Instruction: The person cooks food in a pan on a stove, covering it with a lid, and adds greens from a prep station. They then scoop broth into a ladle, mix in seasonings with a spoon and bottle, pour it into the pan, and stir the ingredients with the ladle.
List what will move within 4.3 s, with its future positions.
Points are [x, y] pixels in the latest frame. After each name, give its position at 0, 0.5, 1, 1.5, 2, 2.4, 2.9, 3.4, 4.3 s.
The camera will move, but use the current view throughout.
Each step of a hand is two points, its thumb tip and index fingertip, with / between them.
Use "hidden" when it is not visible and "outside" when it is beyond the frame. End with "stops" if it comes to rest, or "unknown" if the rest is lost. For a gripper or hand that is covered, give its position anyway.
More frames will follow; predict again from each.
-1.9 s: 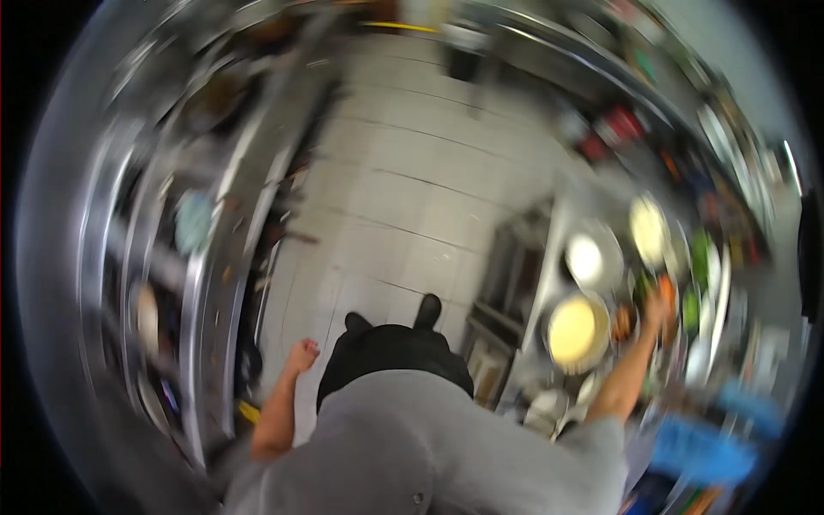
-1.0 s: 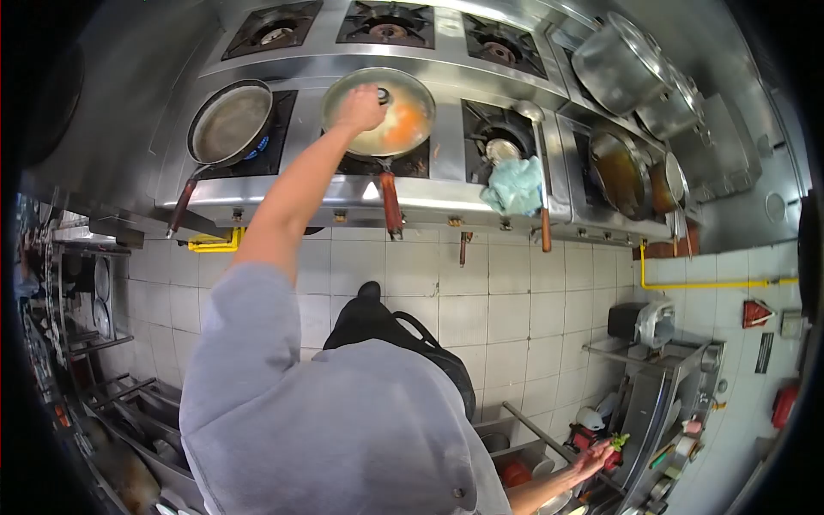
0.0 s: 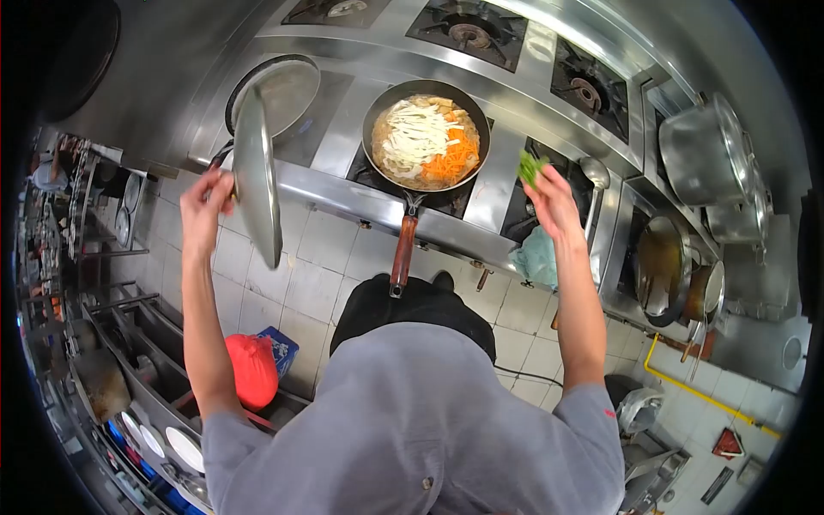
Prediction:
glass lid with black knob: [256, 178] [259, 309] [271, 293] [272, 284] [275, 289] [267, 307] [267, 295] stops
bunch of chopped greens: [529, 167] [447, 141] [439, 137] stops
long steel ladle with wooden handle: [591, 216] [591, 216] [591, 216] [591, 251] [474, 158] [515, 158] [509, 163] [496, 175] [492, 158]
left hand: [230, 178]/[232, 177] [243, 312]/[236, 314] [257, 297]/[249, 297] [264, 286]/[255, 285] [267, 294]/[257, 293] [260, 309]/[252, 310] [261, 299]/[252, 298] [262, 296]/[253, 294] [257, 303]/[248, 302]
right hand: [538, 175]/[531, 164] [458, 126]/[463, 120] [537, 187]/[544, 182] [574, 278]/[583, 277] [511, 205]/[520, 198] [546, 198]/[554, 191] [540, 210]/[547, 196] [534, 218]/[540, 203] [500, 211]/[508, 214]

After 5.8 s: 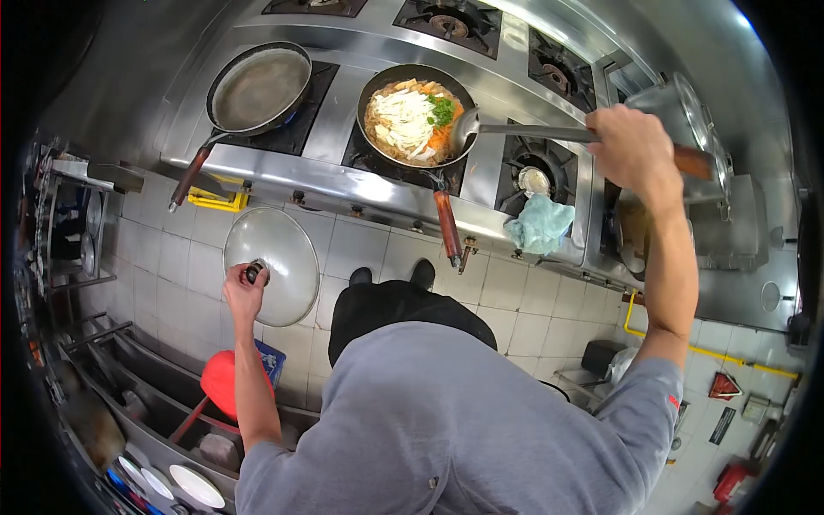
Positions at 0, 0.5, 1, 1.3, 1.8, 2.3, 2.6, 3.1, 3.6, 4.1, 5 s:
glass lid with black knob: [272, 267] [261, 274] [263, 253] [266, 250] [270, 240] [276, 213] [276, 173] [321, 118] [389, 92] [421, 107] [423, 118]
long steel ladle with wooden handle: [566, 134] [509, 150] [475, 158] [472, 154] [487, 167] [487, 197] [492, 169] [476, 181] [493, 194] [528, 268] [566, 345]
frying pan of vegetables with red-brown handle: [416, 117] [416, 117] [416, 117] [416, 117] [416, 117] [416, 117] [416, 117] [416, 117] [416, 117] [416, 117] [433, 128]
left hand: [263, 272]/[250, 270] [251, 279]/[239, 276] [251, 259]/[238, 255] [252, 257]/[239, 251] [257, 245]/[244, 240] [261, 216]/[247, 210] [258, 167]/[244, 163] [312, 97]/[293, 98] [394, 69]/[375, 59] [438, 95]/[429, 81] [460, 200]/[460, 205]
right hand: [600, 144]/[603, 141] [550, 205]/[556, 196] [496, 201]/[502, 196] [505, 191]/[508, 178] [528, 225]/[530, 219] [527, 250]/[529, 248] [503, 236]/[508, 244] [468, 235]/[468, 247] [467, 258]/[470, 270] [483, 314]/[486, 327] [522, 370]/[522, 383]

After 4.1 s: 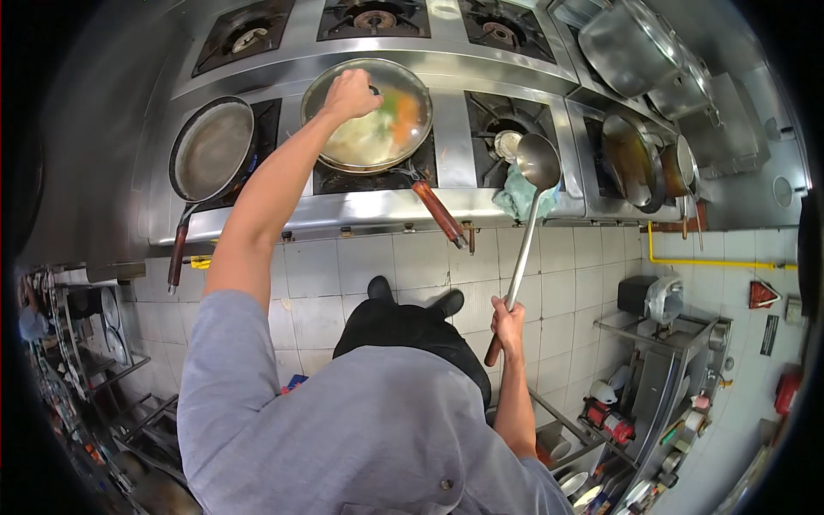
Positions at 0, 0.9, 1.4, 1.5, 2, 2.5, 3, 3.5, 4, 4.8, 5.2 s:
long steel ladle with wooden handle: [527, 238] [589, 304] [605, 359] [608, 367] [621, 378] [679, 400] [695, 400] [704, 398] [699, 397] [655, 310] [604, 295]
frying pan of vegetables with red-brown handle: [369, 121] [381, 131] [396, 141] [394, 137] [382, 137] stops
left hand: [377, 97]/[364, 86] [431, 195]/[435, 199] [401, 222]/[407, 226] [400, 219]/[406, 225] [366, 237]/[381, 233] [586, 286]/[581, 287] [611, 285]/[608, 286] [606, 348]/[604, 350] [607, 349]/[602, 350] [515, 378]/[510, 383] [518, 341]/[513, 343]
right hand: [494, 298]/[500, 310] [551, 340]/[554, 353] [574, 381]/[574, 390] [577, 385]/[576, 393] [597, 389]/[594, 395] [669, 396]/[666, 397] [691, 399]/[691, 397] [704, 404]/[706, 399] [693, 394]/[691, 399] [655, 312]/[658, 317] [605, 306]/[610, 310]

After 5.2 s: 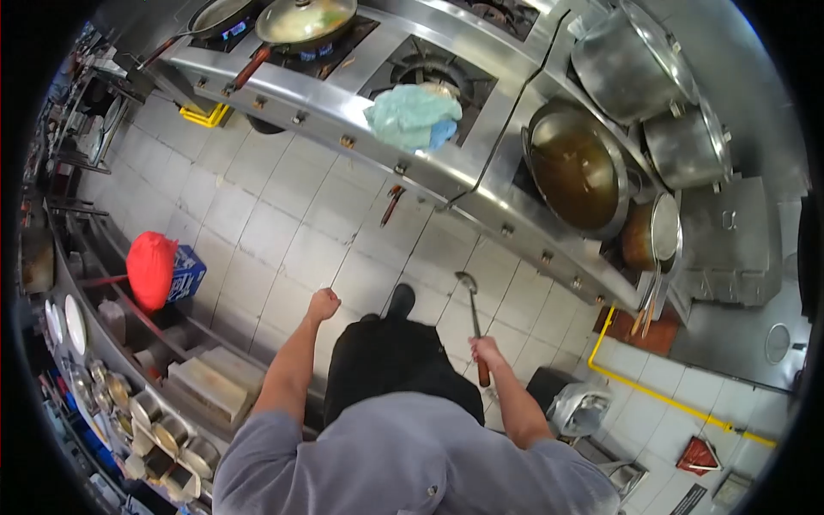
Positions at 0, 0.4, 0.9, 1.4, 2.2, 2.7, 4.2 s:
long steel ladle with wooden handle: [475, 322] [467, 306] [470, 346] [460, 329] [456, 293] [324, 226] [61, 160]
black wok pan with orange-brown handle: hidden hidden hidden hidden [276, 208] [165, 242] [43, 196]
left hand: [338, 300]/[333, 300] [369, 226]/[362, 220] [401, 198]/[395, 191] [387, 210]/[385, 208] [307, 305]/[298, 311] [216, 333]/[210, 338] [56, 204]/[55, 209]
right hand: [470, 337]/[473, 346] [463, 332]/[473, 333] [458, 360]/[468, 368] [450, 348]/[460, 354] [461, 316]/[470, 312] [351, 255]/[353, 241] [70, 152]/[72, 144]

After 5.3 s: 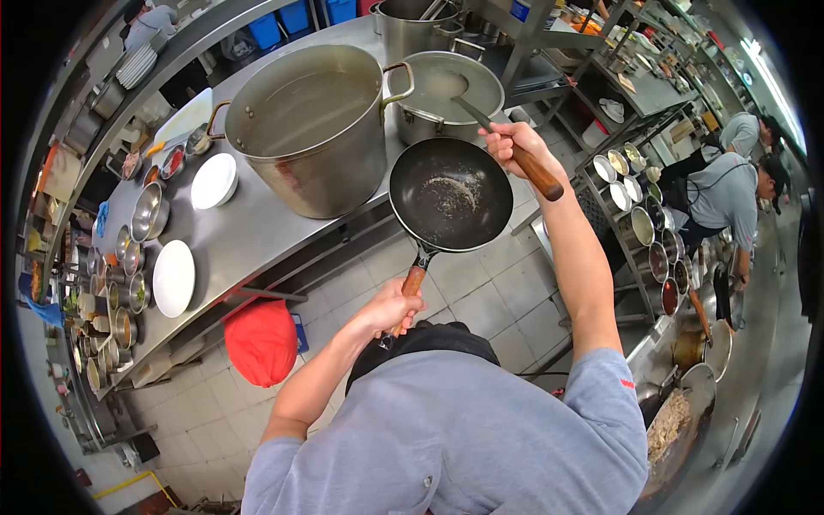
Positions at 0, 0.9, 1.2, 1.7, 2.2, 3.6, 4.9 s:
long steel ladle with wooden handle: [491, 129] [533, 245] [555, 198] [498, 128] [527, 146] [527, 145] [564, 169]
black wok pan with orange-brown handle: [451, 194] [458, 197] [456, 201] [456, 210] [461, 209] stops
left hand: [426, 306]/[417, 300] [430, 305]/[419, 299] [432, 308]/[421, 303] [437, 319]/[427, 316] [436, 317]/[427, 312] [439, 328]/[429, 322] [450, 327]/[440, 322]
right hand: [491, 127]/[487, 133] [554, 273]/[538, 263] [562, 242]/[563, 217] [499, 137]/[499, 141] [536, 138]/[520, 145] [525, 166]/[528, 154] [578, 167]/[558, 172]

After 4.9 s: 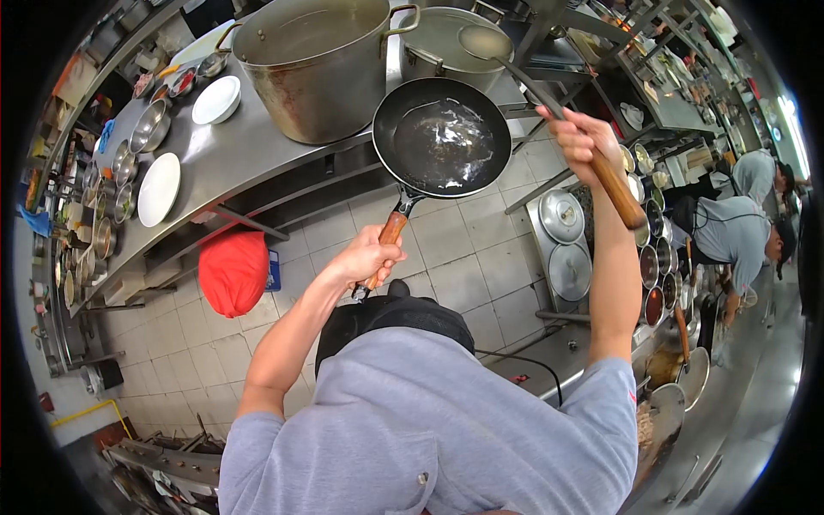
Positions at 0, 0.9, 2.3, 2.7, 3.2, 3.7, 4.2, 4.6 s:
long steel ladle with wooden handle: [552, 109] [327, 274] [96, 412] [105, 452] [132, 486] [158, 500] stops
black wok pan with orange-brown handle: [442, 138] [229, 239] [105, 448] [118, 488] outside outside outside outside
left hand: [405, 257]/[395, 249] [252, 363]/[246, 356] [128, 449]/[131, 452] [133, 482]/[136, 486] [149, 507]/[153, 510] outside outside outside
right hand: [569, 111]/[546, 111] [344, 351]/[348, 315] [113, 386]/[110, 382] [117, 434]/[114, 430] [133, 467]/[131, 465] [151, 482]/[152, 486] [142, 473]/[143, 477] [118, 421]/[118, 420]

